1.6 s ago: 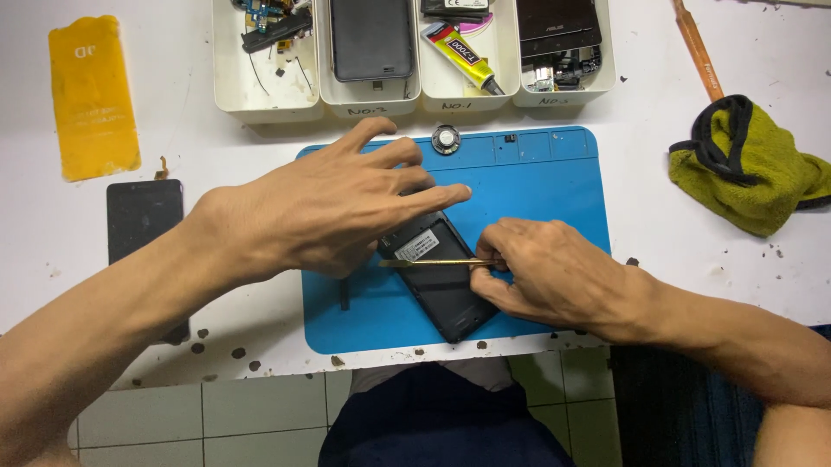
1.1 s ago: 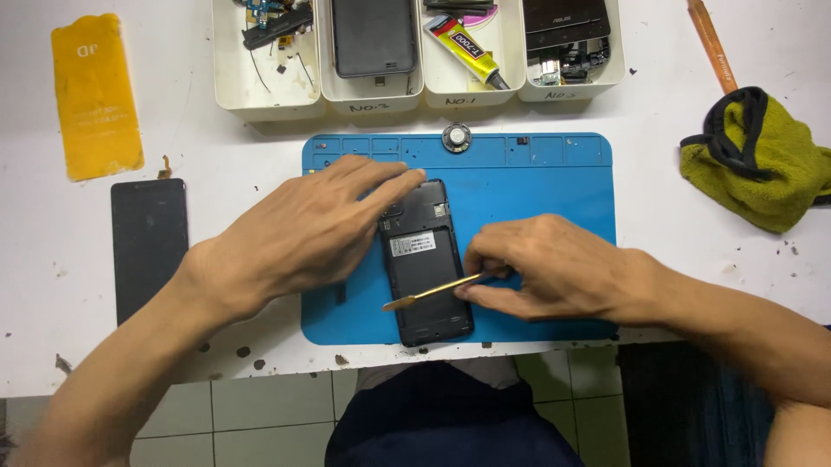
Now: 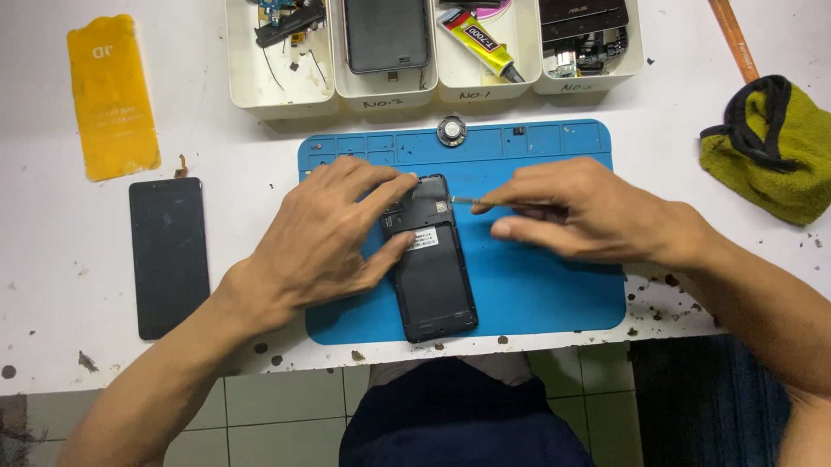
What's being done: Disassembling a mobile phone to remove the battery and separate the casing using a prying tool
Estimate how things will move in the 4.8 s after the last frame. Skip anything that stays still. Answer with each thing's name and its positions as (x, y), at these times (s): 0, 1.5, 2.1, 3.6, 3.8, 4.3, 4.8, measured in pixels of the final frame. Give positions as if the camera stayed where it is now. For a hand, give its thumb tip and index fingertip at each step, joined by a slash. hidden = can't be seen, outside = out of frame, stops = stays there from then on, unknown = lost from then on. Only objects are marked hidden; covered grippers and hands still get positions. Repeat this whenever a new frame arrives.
black phone body without back cover: (428, 258) (457, 255) stops
long brass prying spatula: (552, 208) (640, 152) (616, 210) (621, 158) (608, 144) (622, 147) (615, 173)
left hand: (409, 236)/(410, 181) (445, 237)/(457, 171) (467, 275)/(449, 148) (467, 262)/(446, 151) stops
right hand: (503, 238)/(474, 209) (549, 211)/(532, 167) (510, 237)/(494, 203) (532, 187)/(524, 170) (535, 175)/(526, 161) (529, 181)/(522, 163) (503, 197)/(486, 171)

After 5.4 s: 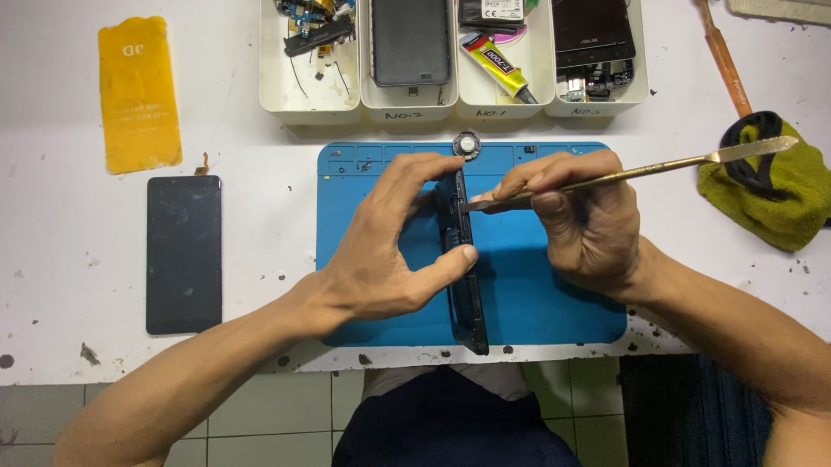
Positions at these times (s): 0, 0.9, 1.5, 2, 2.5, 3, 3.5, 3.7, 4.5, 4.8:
long brass prying spatula: (627, 174) (617, 218) (631, 214) (623, 167) (647, 215) (624, 220) (621, 198) (630, 188) (616, 155) (636, 216)
left hand: (468, 252)/(466, 166) (468, 245)/(467, 168) (465, 239)/(467, 168) (460, 236)/(466, 168) (463, 234)/(468, 169) (463, 234)/(467, 169) (461, 234)/(467, 169) (465, 228)/(467, 169) stops
right hand: (542, 197)/(540, 182) (511, 220)/(497, 196) (522, 214)/(508, 208) (537, 196)/(518, 185) (543, 213)/(523, 208) (514, 212)/(501, 200) (513, 211)/(492, 198) (522, 206)/(503, 195) (537, 186)/(516, 177) (528, 216)/(508, 206)

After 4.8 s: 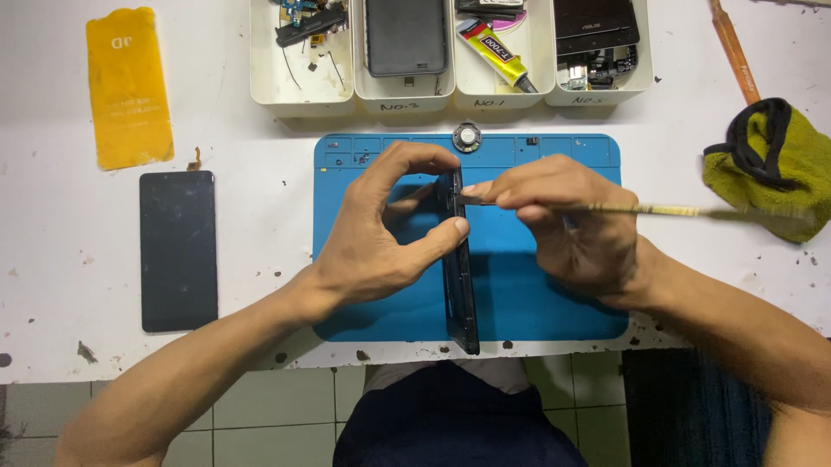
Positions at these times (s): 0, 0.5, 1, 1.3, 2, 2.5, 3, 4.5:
long brass prying spatula: (639, 209) (595, 276) (625, 179) (619, 161) (625, 212) (645, 190) (627, 184) (572, 233)
right hand: (527, 209)/(506, 199) (501, 235)/(484, 220) (525, 198)/(501, 191) (531, 188)/(509, 177) (516, 212)/(498, 200) (534, 197)/(511, 188) (510, 199)/(490, 186) (473, 219)/(465, 204)

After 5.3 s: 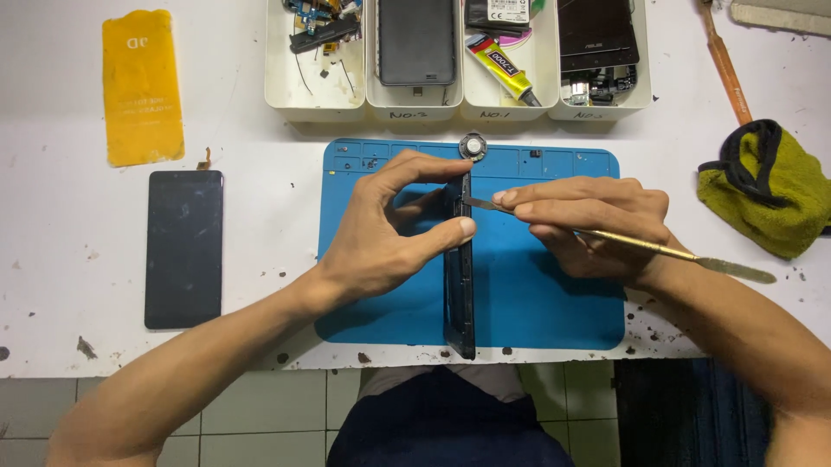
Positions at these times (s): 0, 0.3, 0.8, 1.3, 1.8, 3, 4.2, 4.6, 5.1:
black phone body without back cover: (460, 265) (462, 264) (461, 264) (461, 264) (462, 263) (466, 263) (481, 256) stops
long brass prying spatula: (618, 239) (609, 233) (602, 207) (624, 240) (568, 310) (638, 190) (599, 145) (609, 147) (622, 155)
left hand: (471, 225)/(475, 168) (470, 224)/(475, 166) (471, 225)/(469, 166) (470, 223)/(469, 171) (469, 223)/(469, 170) (481, 227)/(466, 163) (462, 227)/(462, 173) (463, 225)/(463, 174) (464, 224)/(457, 169)
right hand: (530, 228)/(516, 213) (535, 224)/(529, 206) (546, 208)/(537, 201) (530, 221)/(512, 203) (495, 256)/(497, 235) (552, 201)/(534, 184) (567, 155)/(544, 162) (570, 161)/(544, 164) (575, 169)/(550, 168)

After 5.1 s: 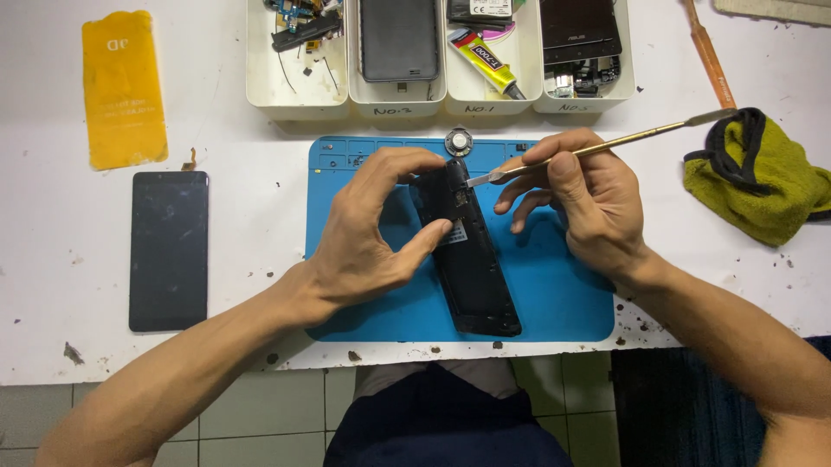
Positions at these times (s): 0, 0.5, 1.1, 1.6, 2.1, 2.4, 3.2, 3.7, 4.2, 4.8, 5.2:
black phone body without back cover: (467, 252) (463, 257) (460, 265) stops
long brass prying spatula: (601, 147) (615, 204) (606, 243) (616, 203) (611, 267) (599, 283) (626, 192) (630, 193) (633, 158) (621, 226) (632, 184)
left hand: (448, 220)/(438, 165) (443, 226)/(445, 161) (459, 226)/(455, 173) (460, 225)/(455, 173) (460, 224)/(455, 175) (462, 227)/(457, 177) (455, 239)/(458, 176) (459, 240)/(460, 175) (457, 237)/(460, 174) (463, 240)/(464, 176) (464, 241)/(462, 176)
right hand: (555, 162)/(532, 162) (552, 209)/(520, 193) (530, 231)/(501, 217) (538, 212)/(505, 197) (518, 237)/(485, 222) (497, 240)/(471, 221) (522, 206)/(490, 197) (527, 203)/(496, 195) (537, 190)/(504, 187) (498, 228)/(480, 223) (521, 213)/(488, 210)

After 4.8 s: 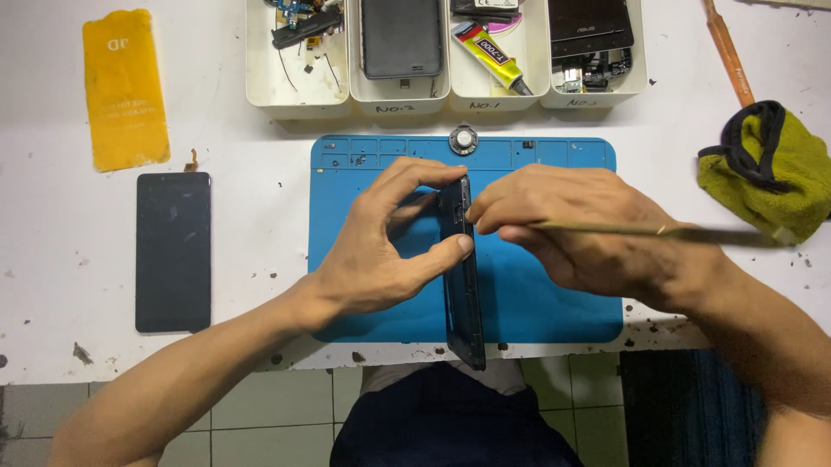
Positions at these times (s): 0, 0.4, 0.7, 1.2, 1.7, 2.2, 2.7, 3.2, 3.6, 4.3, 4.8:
long brass prying spatula: (632, 230) (645, 185) (622, 172) (625, 163) (656, 236) (656, 265) (638, 320) (633, 306) (620, 312) (655, 185) (649, 179)
left hand: (468, 241)/(468, 175) (468, 243)/(466, 176) (462, 242)/(464, 175) (462, 242)/(465, 173) (464, 243)/(466, 174) (464, 243)/(465, 174) (465, 242)/(467, 173) (467, 261)/(463, 177) (456, 263)/(465, 177) stops
right hand: (503, 232)/(485, 226) (527, 215)/(494, 212) (530, 201)/(499, 204) (535, 195)/(502, 200) (552, 264)/(518, 269) (532, 287)/(499, 285) (513, 310)/(490, 295) (519, 301)/(493, 290) (510, 305)/(485, 289) (532, 209)/(506, 201) (521, 206)/(500, 193)

